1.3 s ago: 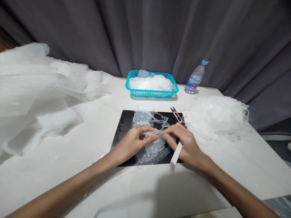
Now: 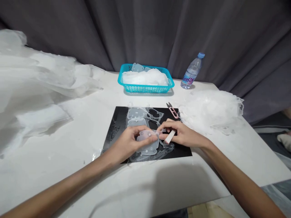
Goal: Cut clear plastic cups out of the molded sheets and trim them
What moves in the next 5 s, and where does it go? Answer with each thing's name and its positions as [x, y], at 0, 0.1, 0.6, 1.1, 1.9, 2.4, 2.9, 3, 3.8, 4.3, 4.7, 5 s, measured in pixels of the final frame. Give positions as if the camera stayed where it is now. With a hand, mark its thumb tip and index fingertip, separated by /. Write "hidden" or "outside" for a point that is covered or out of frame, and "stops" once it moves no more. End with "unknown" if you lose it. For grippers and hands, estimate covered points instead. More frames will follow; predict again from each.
white craft knife: [170, 137] [169, 138] [165, 141] [168, 138] [173, 129] [178, 151] [179, 158] [179, 158] [221, 111] [159, 140] [159, 143] [159, 146]
left hand: [158, 136]/[154, 140] [159, 138]/[155, 142] [160, 139]/[156, 143] [160, 143]/[154, 143] [158, 143]/[152, 140] [155, 142]/[153, 141] [156, 143]/[151, 142] [156, 143]/[152, 142] [141, 145]/[144, 130] [138, 151]/[142, 133] stops
right hand: [160, 138]/[157, 136] [161, 140]/[157, 138] [163, 143]/[158, 141] [163, 142]/[159, 139] [167, 123]/[164, 118] [160, 141]/[161, 139] [162, 142]/[162, 140] [162, 142]/[162, 140] [221, 96]/[213, 94] [142, 142]/[142, 142] [140, 143]/[140, 145] [143, 143]/[141, 145]

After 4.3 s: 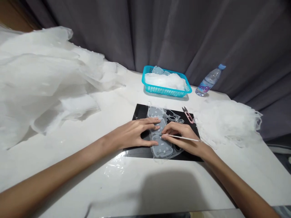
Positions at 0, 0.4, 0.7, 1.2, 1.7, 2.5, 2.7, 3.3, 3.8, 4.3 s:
white craft knife: [181, 137] [180, 141] [180, 143] [179, 143] [178, 145] [196, 137] [201, 139] [175, 126] [171, 121] [181, 138]
clear molded plastic sheet: [164, 132] [164, 132] [164, 132] [164, 132] [162, 130] [168, 127] [168, 126] [169, 129] [167, 128] [172, 125]
clear plastic cup pieces: hidden hidden hidden hidden hidden hidden [160, 127] [161, 131] [162, 135] [162, 127]
left hand: [158, 145]/[161, 129] [158, 146]/[160, 129] [158, 145]/[160, 129] [157, 145]/[161, 126] [162, 132]/[151, 132] [165, 120]/[165, 130] [167, 127]/[166, 124] [165, 126]/[161, 132] [163, 132]/[159, 137] [159, 124]/[155, 124]
right hand: [164, 137]/[163, 137] [163, 138]/[161, 139] [165, 138]/[162, 139] [164, 139]/[161, 138] [162, 134]/[157, 129] [172, 130]/[165, 129] [174, 135]/[164, 130] [163, 122]/[163, 127] [170, 114]/[170, 118] [168, 126]/[168, 127]

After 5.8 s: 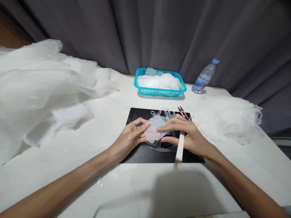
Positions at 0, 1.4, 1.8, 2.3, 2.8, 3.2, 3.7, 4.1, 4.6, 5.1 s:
white craft knife: [180, 148] [191, 135] [182, 147] [179, 150] [181, 151] [174, 155] [185, 138] [190, 141] [183, 139] [171, 123]
clear molded plastic sheet: [163, 130] [163, 130] [163, 130] [163, 130] [163, 130] [163, 130] [162, 126] [163, 122] [165, 126] [168, 119]
clear plastic cup pieces: [155, 128] hidden hidden hidden hidden hidden hidden hidden [153, 139] [159, 144]
left hand: [152, 123]/[150, 128] [156, 143]/[160, 129] [151, 160]/[160, 143] [152, 159]/[159, 142] [151, 161]/[159, 141] [151, 145]/[154, 138] [155, 137]/[152, 144] [151, 126]/[146, 145] [157, 134]/[156, 137] [152, 144]/[154, 144]
right hand: [162, 141]/[157, 127] [182, 120]/[167, 124] [163, 141]/[162, 142] [161, 143]/[158, 144] [164, 144]/[160, 144] [159, 143]/[155, 137] [174, 118]/[170, 121] [166, 130]/[160, 128] [168, 124]/[160, 129] [172, 117]/[171, 120]

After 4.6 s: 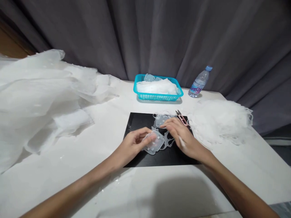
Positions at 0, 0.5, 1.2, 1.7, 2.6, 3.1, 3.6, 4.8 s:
white craft knife: [181, 141] [170, 126] [176, 131] [245, 108] [172, 171] [168, 165] [179, 166] [188, 161]
clear molded plastic sheet: [165, 129] [167, 122] [166, 121] hidden hidden hidden hidden hidden
clear plastic cup pieces: [154, 142] [159, 147] [152, 135] [150, 134] [157, 147] [156, 147] [158, 145] [158, 146]
left hand: [157, 137]/[156, 140] [152, 146]/[154, 147] [147, 129]/[147, 132] [146, 127]/[146, 130] [151, 141]/[154, 143] [151, 143]/[156, 144] [148, 148]/[156, 143] [150, 149]/[157, 145]
right hand: [167, 127]/[160, 132] [171, 120]/[170, 123] [172, 121]/[173, 124] [238, 103]/[240, 109] [164, 145]/[160, 142] [159, 148]/[158, 143] [165, 148]/[163, 144] [170, 141]/[167, 135]

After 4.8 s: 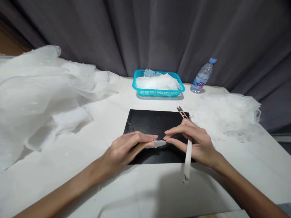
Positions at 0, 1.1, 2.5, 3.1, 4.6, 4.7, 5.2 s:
white craft knife: [188, 160] [180, 153] [186, 125] [172, 131] [177, 138] [177, 138] [178, 140]
clear plastic cup pieces: [157, 144] [152, 148] [156, 139] [141, 83] [138, 71] [137, 70] [146, 70]
left hand: [149, 147]/[156, 143] [154, 142]/[152, 144] [144, 120]/[157, 128] [136, 74]/[139, 76] [134, 70]/[134, 67] [135, 70]/[134, 67] [66, 75]/[56, 69]
right hand: [170, 139]/[166, 133] [163, 143]/[162, 142] [185, 117]/[181, 115] [178, 118]/[174, 117] [180, 125]/[177, 124] [180, 125]/[178, 124] [179, 128]/[178, 127]

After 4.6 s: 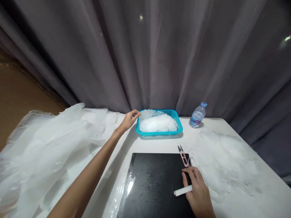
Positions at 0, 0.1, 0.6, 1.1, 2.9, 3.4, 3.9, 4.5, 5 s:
white craft knife: [183, 191] [183, 191] [184, 194] [185, 188] [227, 138] [238, 143] [242, 136] [246, 131] outside
clear plastic cup pieces: [145, 114] [145, 113] [153, 113] stops
pink thread snips: [183, 156] [183, 156] [183, 156] [183, 156] [183, 156] [183, 156] [183, 156] [194, 151] [191, 149]
heap of white plastic trimmings: [226, 166] [226, 166] [226, 166] [226, 166] [218, 158] [222, 159] [230, 160] [233, 162] [235, 162]
left hand: [142, 114]/[142, 111] [143, 114]/[142, 111] [93, 134]/[87, 128] [108, 146]/[109, 142] [113, 156]/[112, 150] [131, 154]/[131, 149] [219, 182]/[210, 164] [218, 174]/[214, 165] [192, 153]/[192, 150]
right hand: [185, 174]/[183, 172] [185, 174]/[183, 171] [184, 178]/[183, 174] [185, 174]/[186, 166] [223, 138]/[226, 132] [234, 141]/[229, 140] [244, 137]/[239, 135] [244, 134]/[242, 131] [269, 132]/[251, 127]

